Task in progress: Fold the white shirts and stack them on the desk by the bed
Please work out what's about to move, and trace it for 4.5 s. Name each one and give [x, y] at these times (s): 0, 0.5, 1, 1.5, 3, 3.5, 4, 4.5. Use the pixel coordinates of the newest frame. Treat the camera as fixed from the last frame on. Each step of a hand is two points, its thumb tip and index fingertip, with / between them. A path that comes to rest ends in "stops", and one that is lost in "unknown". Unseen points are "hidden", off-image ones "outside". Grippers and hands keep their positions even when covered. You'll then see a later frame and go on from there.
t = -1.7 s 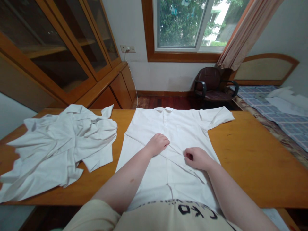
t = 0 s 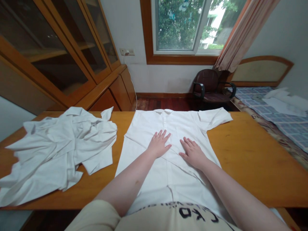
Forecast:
right hand: [181, 152]/[181, 140] [199, 129]/[203, 128] [214, 130]/[215, 127] [205, 123]/[206, 117] [180, 140]/[178, 141] [206, 129]/[212, 124] [203, 129]/[205, 127] [205, 127]/[206, 127]

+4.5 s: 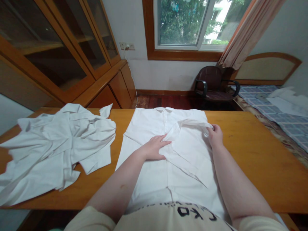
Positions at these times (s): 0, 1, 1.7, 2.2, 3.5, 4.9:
left hand: [164, 159]/[171, 142] [156, 134]/[157, 133] [147, 130]/[146, 132] [144, 132]/[142, 134] [143, 133]/[139, 137] [160, 143]/[161, 132]
right hand: [207, 127]/[208, 127] [208, 129]/[210, 127] [207, 129]/[209, 127] [207, 131]/[207, 128] [209, 130]/[207, 132] [186, 128]/[189, 120]

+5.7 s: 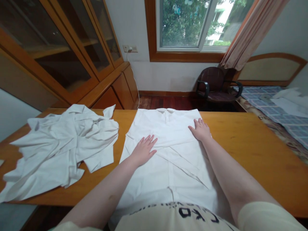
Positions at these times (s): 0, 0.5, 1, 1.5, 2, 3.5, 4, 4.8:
left hand: [155, 150]/[157, 139] [135, 157]/[138, 155] [137, 162]/[136, 164] [144, 149]/[144, 141] [142, 147]/[143, 148] [144, 144]/[144, 146] [145, 146]/[146, 146] [142, 158]/[144, 153]
right hand: [189, 126]/[195, 119] [190, 125]/[195, 120] [190, 125]/[195, 120] [187, 127]/[188, 121] [158, 144]/[157, 141] [159, 141]/[159, 142] [161, 140]/[159, 141] [161, 141]/[163, 141]

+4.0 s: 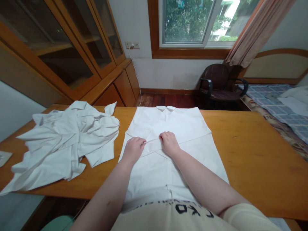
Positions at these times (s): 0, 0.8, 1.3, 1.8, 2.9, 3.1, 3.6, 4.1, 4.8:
left hand: [145, 143]/[146, 143] [141, 154]/[143, 149] [133, 161]/[134, 162] [129, 155]/[128, 158] [130, 152]/[127, 153] [133, 156]/[131, 156] [136, 159]/[137, 158] [139, 155]/[143, 152] [143, 151]/[141, 154]
right hand: [161, 137]/[159, 138] [161, 139]/[163, 139] [161, 139]/[163, 139] [161, 139]/[163, 139] [154, 154]/[149, 154] [154, 155]/[149, 153] [153, 151]/[152, 150] [154, 150]/[155, 150] [152, 152]/[151, 151]

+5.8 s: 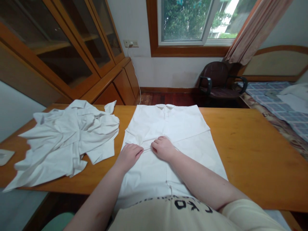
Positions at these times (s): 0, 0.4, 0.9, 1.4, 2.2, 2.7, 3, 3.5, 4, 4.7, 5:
left hand: [143, 151]/[143, 151] [130, 156]/[134, 155] [133, 157]/[135, 156] [133, 157]/[134, 158] [153, 140]/[154, 132] [153, 141]/[154, 132] [153, 145]/[151, 134] [145, 136]/[141, 137] [148, 133]/[146, 124] [155, 126]/[156, 126] [155, 124]/[156, 125]
right hand: [153, 148]/[154, 148] [153, 149]/[152, 150] [152, 151]/[150, 151] [151, 151]/[152, 151] [169, 132]/[174, 124] unknown

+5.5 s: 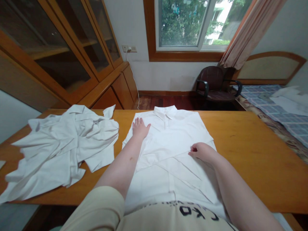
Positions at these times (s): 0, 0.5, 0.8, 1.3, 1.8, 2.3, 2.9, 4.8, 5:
white collared shirt: [171, 158] [171, 158] [170, 157] [170, 157] [170, 157] [170, 157] [169, 157] [170, 161] [170, 166]
left hand: [150, 124]/[141, 118] [149, 124]/[141, 118] [150, 124]/[140, 118] [149, 124]/[141, 118] [147, 122]/[142, 120] [146, 122]/[141, 116] [139, 120]/[132, 117] [131, 129]/[128, 133] [130, 141]/[128, 144]
right hand: [190, 153]/[194, 156] [203, 167]/[207, 167] [204, 159]/[207, 160] [177, 131]/[179, 123] [188, 121]/[193, 122] [192, 119]/[201, 116] [196, 120]/[201, 114] unknown

